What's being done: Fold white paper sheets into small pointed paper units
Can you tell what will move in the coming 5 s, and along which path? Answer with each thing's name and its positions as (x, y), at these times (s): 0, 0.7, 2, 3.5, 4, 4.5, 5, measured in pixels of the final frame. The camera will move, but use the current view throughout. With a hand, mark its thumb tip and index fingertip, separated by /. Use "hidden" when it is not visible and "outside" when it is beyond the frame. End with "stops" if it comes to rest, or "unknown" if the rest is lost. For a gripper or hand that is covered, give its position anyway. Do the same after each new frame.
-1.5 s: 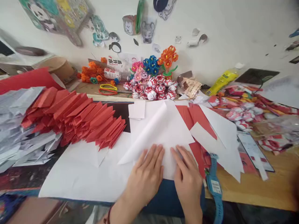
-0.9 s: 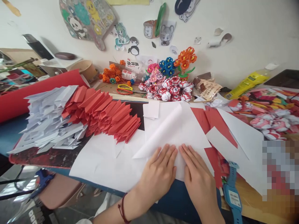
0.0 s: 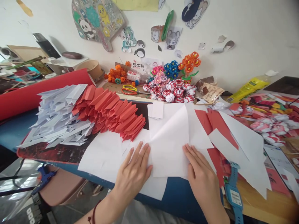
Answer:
white paper sheet: (177, 134) (176, 132) (189, 130) (181, 130) (179, 131) stops
left hand: (151, 164)/(152, 148) (136, 167)/(138, 152) (181, 144)/(189, 135) (179, 116)/(179, 107) (178, 115)/(178, 107) (177, 115)/(178, 107) (172, 118)/(174, 111)

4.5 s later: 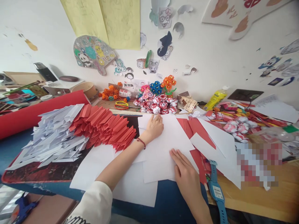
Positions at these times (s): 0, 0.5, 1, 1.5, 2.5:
white paper sheet: (165, 138) (164, 139) (163, 139) (160, 141) (157, 141)
left hand: (163, 124)/(163, 118) (159, 127)/(160, 121) (156, 133)/(157, 127) (149, 145)/(151, 137) (127, 180)/(131, 166)

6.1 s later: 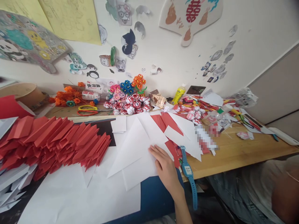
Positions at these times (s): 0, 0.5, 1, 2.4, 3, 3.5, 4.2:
white paper sheet: (139, 143) (140, 143) (138, 143) (141, 137) (140, 140) (139, 139) (137, 140)
right hand: (160, 160)/(149, 148) (160, 160)/(149, 148) (158, 160)/(148, 149) (151, 148)/(145, 143) (144, 140)/(141, 131) stops

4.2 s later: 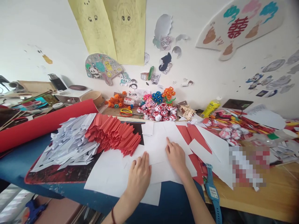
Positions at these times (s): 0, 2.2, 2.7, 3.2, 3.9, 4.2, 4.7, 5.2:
white paper sheet: (163, 144) (219, 128) (172, 154) (168, 153) (167, 146) (170, 148) (173, 152) (173, 156)
left hand: (149, 165)/(149, 154) (174, 129)/(181, 123) (156, 141)/(166, 136) (167, 177)/(167, 170) (150, 151)/(155, 149) (156, 161)/(165, 157) (153, 156)/(153, 148) (153, 157)/(155, 156)

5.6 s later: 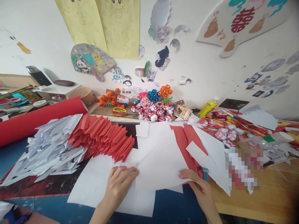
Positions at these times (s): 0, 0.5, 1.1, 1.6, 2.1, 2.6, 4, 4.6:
white paper sheet: (163, 162) (159, 162) (164, 158) (164, 154) (168, 155) (166, 154) (164, 152) (164, 151)
left hand: (130, 174)/(138, 173) (131, 172)/(136, 169) (139, 159)/(138, 164) (142, 162)/(143, 153) (161, 169)/(165, 160) (160, 169)/(165, 160) (135, 172)/(143, 160) (141, 168)/(147, 155)
right hand: (188, 180)/(182, 179) (184, 185)/(178, 180) (185, 166)/(183, 165) (183, 160)/(184, 167) (186, 161)/(186, 162) (177, 170)/(176, 159) (167, 174)/(164, 160) unknown

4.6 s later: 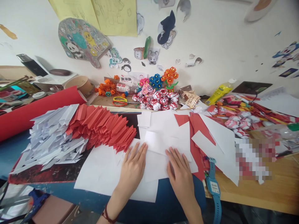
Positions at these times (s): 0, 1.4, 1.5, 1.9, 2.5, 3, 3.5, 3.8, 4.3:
left hand: (143, 158)/(149, 146) (161, 163)/(167, 152) (161, 163)/(167, 152) (161, 164)/(169, 151) (162, 160)/(167, 152) (172, 151)/(179, 141) (172, 149)/(176, 138) (173, 142)/(171, 139) (174, 142)/(171, 139)

